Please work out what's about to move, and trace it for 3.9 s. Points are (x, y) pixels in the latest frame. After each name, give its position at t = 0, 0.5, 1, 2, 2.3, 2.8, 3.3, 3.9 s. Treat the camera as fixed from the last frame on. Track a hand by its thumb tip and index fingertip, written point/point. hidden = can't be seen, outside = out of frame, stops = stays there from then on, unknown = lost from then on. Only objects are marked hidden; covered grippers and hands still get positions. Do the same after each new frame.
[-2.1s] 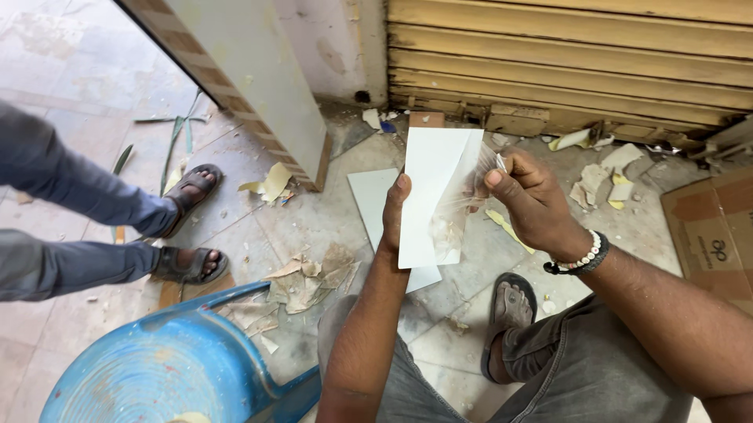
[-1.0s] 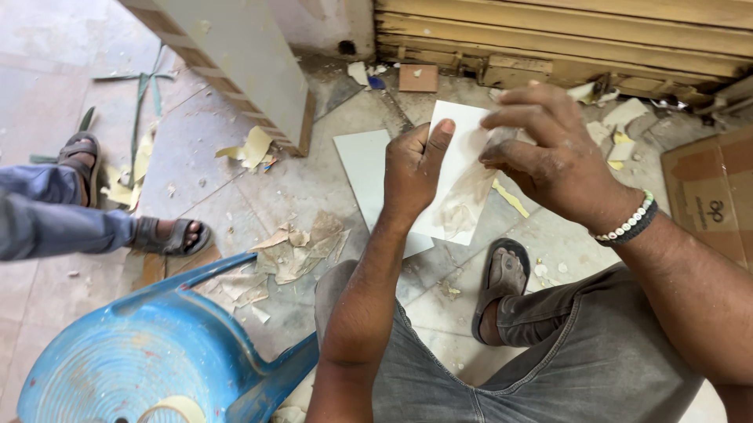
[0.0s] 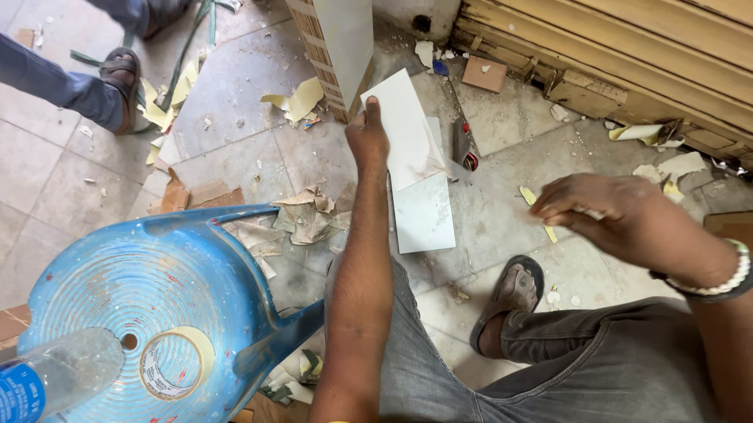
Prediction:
small white rectangular panel: (404, 129) (468, 105) (495, 121) (412, 97) (430, 88) (459, 87) (538, 132) (505, 171)
clear protective plastic film: (471, 186) (618, 140) (554, 163) (751, 91) hidden hidden hidden hidden
left hand: (373, 95)/(386, 120) (438, 86)/(445, 123) (469, 104)/(474, 135) (429, 111)/(426, 120) (443, 105)/(441, 110) (462, 101)/(465, 117) (535, 156)/(526, 163) (539, 192)/(515, 104)
right hand: (554, 225)/(546, 212) (718, 121)/(722, 113) (530, 181)/(556, 169) outside/(733, 70) (594, 175)/(587, 174) (613, 178)/(607, 201) (584, 177)/(574, 154) (529, 181)/(515, 178)

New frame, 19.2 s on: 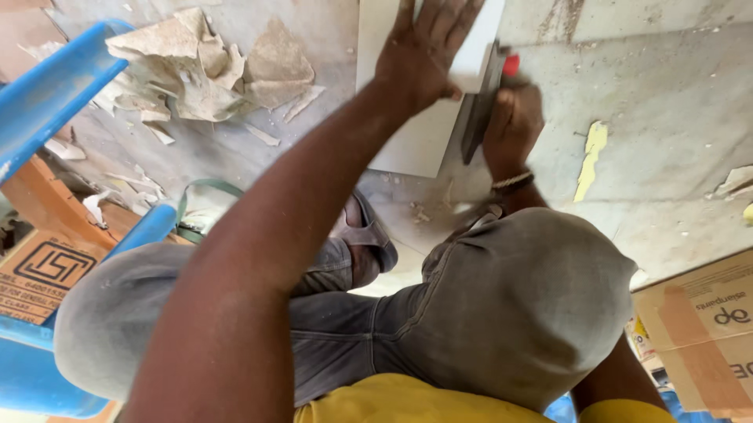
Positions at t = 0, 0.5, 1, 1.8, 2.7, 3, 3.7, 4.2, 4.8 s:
small white rectangular panel: (468, 35) (475, 26) (471, 30) (482, 30) (480, 36) (478, 26) (477, 23) (484, 19) (468, 33)
metal hand plane with red knob: (489, 100) (502, 84) (501, 69) (513, 51) (523, 17) (519, 57) outside outside (527, 89)
left hand: (461, 92)/outside (468, 79)/outside (472, 79)/outside (470, 100)/outside (463, 113)/outside (461, 114)/outside (460, 115)/outside (465, 112)/outside (446, 56)/outside
right hand: (506, 87)/(502, 81) (480, 83)/(493, 67) (483, 48)/(515, 19) (531, 59)/(515, 71) outside/(548, 5) outside outside outside outside

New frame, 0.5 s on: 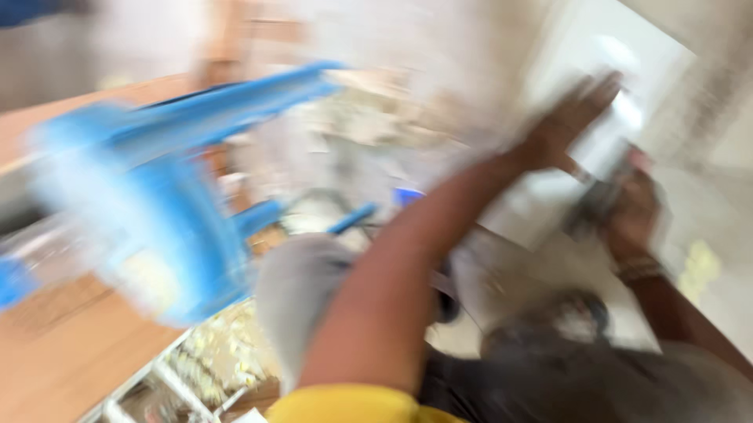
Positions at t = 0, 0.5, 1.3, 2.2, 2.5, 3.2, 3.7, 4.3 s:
metal hand plane with red knob: (609, 190) (612, 177) (623, 169) (642, 142) (636, 168) (671, 112) (712, 89) (639, 196)
left hand: (583, 175)/(629, 82) (592, 172)/(632, 66) (575, 197)/(622, 112) (568, 203)/(640, 113) (566, 204)/(637, 116) (564, 205)/(631, 119) (571, 202)/(647, 112) (570, 151)/(617, 58)
right hand: (595, 180)/(610, 171) (606, 152)/(639, 139) (647, 173)/(626, 182) (695, 122)/(673, 135) (711, 114)/(706, 107) (734, 81)/(716, 93) outside/(748, 59) outside

